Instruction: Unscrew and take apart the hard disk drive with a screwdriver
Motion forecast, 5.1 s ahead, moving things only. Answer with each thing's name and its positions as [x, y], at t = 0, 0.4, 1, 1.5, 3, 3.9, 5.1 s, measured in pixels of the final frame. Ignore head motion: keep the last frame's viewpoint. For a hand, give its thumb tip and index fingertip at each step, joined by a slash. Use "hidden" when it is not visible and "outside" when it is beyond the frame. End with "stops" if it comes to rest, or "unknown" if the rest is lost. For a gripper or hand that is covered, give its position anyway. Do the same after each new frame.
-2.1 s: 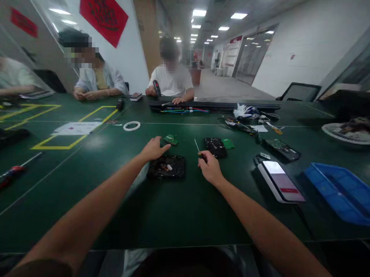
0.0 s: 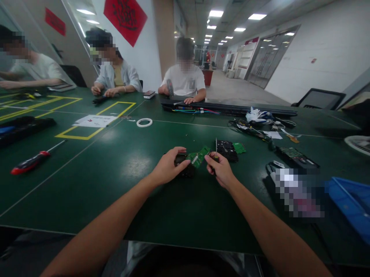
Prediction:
black and yellow screwdriver: [216, 156] [218, 155] [218, 156] [212, 155] [214, 158] [215, 157] [208, 158]
green circuit board: [198, 157] [201, 157] [201, 159] [197, 163] [197, 165] [199, 163] [195, 167]
left hand: [188, 161]/[186, 150] [184, 173]/[181, 153] [189, 180]/[189, 156] stops
right hand: [205, 156]/[209, 158] [208, 155]/[211, 157] [208, 155]/[211, 157] [204, 159]/[205, 152] [205, 157]/[207, 152] [207, 156]/[208, 151] [201, 161]/[202, 154]

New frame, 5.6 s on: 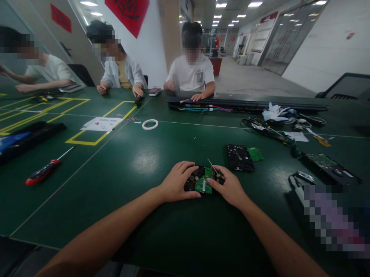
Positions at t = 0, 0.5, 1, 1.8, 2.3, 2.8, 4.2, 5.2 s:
black and yellow screwdriver: [217, 173] [216, 173] [218, 173] [218, 173] [221, 169] [221, 169] [229, 160] [226, 159]
left hand: [199, 198]/[200, 167] [198, 197]/[201, 170] [195, 196]/[204, 177] [195, 197]/[204, 180] [196, 194]/[205, 177] [196, 194]/[205, 177] [192, 150]/[193, 142] [193, 139]/[195, 139]
right hand: [210, 178]/[210, 167] [209, 178]/[210, 167] [209, 178]/[211, 166] [210, 180]/[211, 169] [211, 175]/[211, 166] [211, 175]/[211, 166] [221, 162]/[224, 159] [221, 162]/[220, 161]

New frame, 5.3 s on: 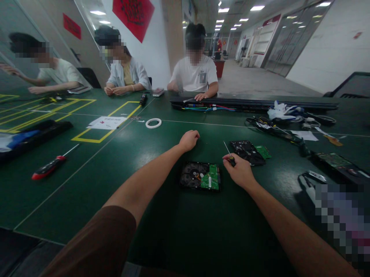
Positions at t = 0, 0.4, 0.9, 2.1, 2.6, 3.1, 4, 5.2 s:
black and yellow screwdriver: [230, 157] [219, 160] [229, 157] [229, 161] stops
black hard disk drive: [200, 176] [200, 176] [200, 176] [200, 176] [203, 177] [203, 177] [202, 173] [204, 170]
left hand: [196, 137]/[199, 137] [196, 138]/[197, 139] [203, 144]/[202, 145] [216, 156]/[216, 159] [208, 175]/[209, 166] [208, 193]/[212, 172] [207, 187]/[211, 169] [199, 186]/[210, 173]
right hand: [224, 160]/[223, 158] [214, 164]/[211, 161] [223, 154]/[219, 154] [221, 159]/[219, 160] [226, 157]/[227, 158] [224, 159]/[225, 161] stops

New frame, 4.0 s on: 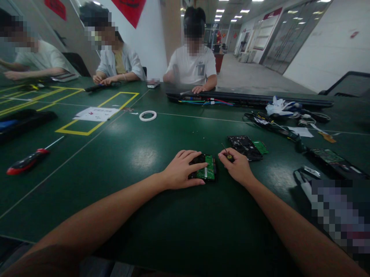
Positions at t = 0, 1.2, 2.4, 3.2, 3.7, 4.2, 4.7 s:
black and yellow screwdriver: [229, 156] [229, 155] [221, 161] [219, 165] [220, 164] [221, 169] [221, 168]
black hard disk drive: [198, 168] [200, 164] [194, 162] stops
left hand: [203, 183]/[208, 164] [195, 181]/[207, 168] [208, 187]/[212, 175] stops
right hand: [220, 155]/[220, 157] [219, 155]/[219, 157] [214, 161]/[215, 164] [216, 163]/[214, 163] stops

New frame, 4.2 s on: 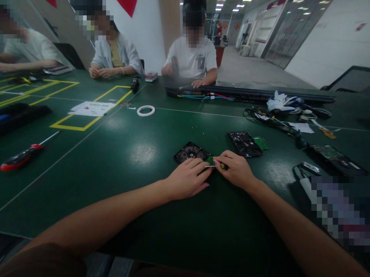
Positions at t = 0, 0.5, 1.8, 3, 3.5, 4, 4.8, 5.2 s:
black and yellow screwdriver: [221, 165] [222, 164] [231, 147] [232, 139] stops
right hand: [216, 162]/[213, 160] [217, 161]/[213, 160] [225, 151]/[232, 143] [229, 140]/[231, 136] stops

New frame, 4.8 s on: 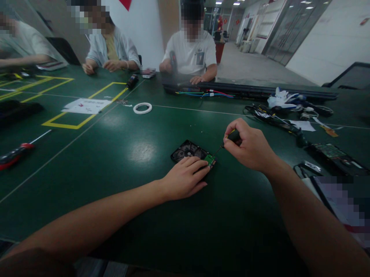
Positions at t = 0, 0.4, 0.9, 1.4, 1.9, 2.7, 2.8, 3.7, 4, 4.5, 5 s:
black and yellow screwdriver: [231, 138] [231, 137] [231, 138] [231, 137] [229, 138] [226, 139] [225, 140] [221, 142] [222, 141] stops
right hand: [227, 140]/[228, 136] [227, 140]/[229, 136] [226, 141]/[227, 136] [225, 140]/[226, 133] [224, 141]/[225, 130] [223, 143]/[219, 136] [221, 143]/[217, 132] [225, 137]/[212, 128] [219, 139]/[212, 122] [223, 138]/[214, 124] [223, 139]/[215, 122]

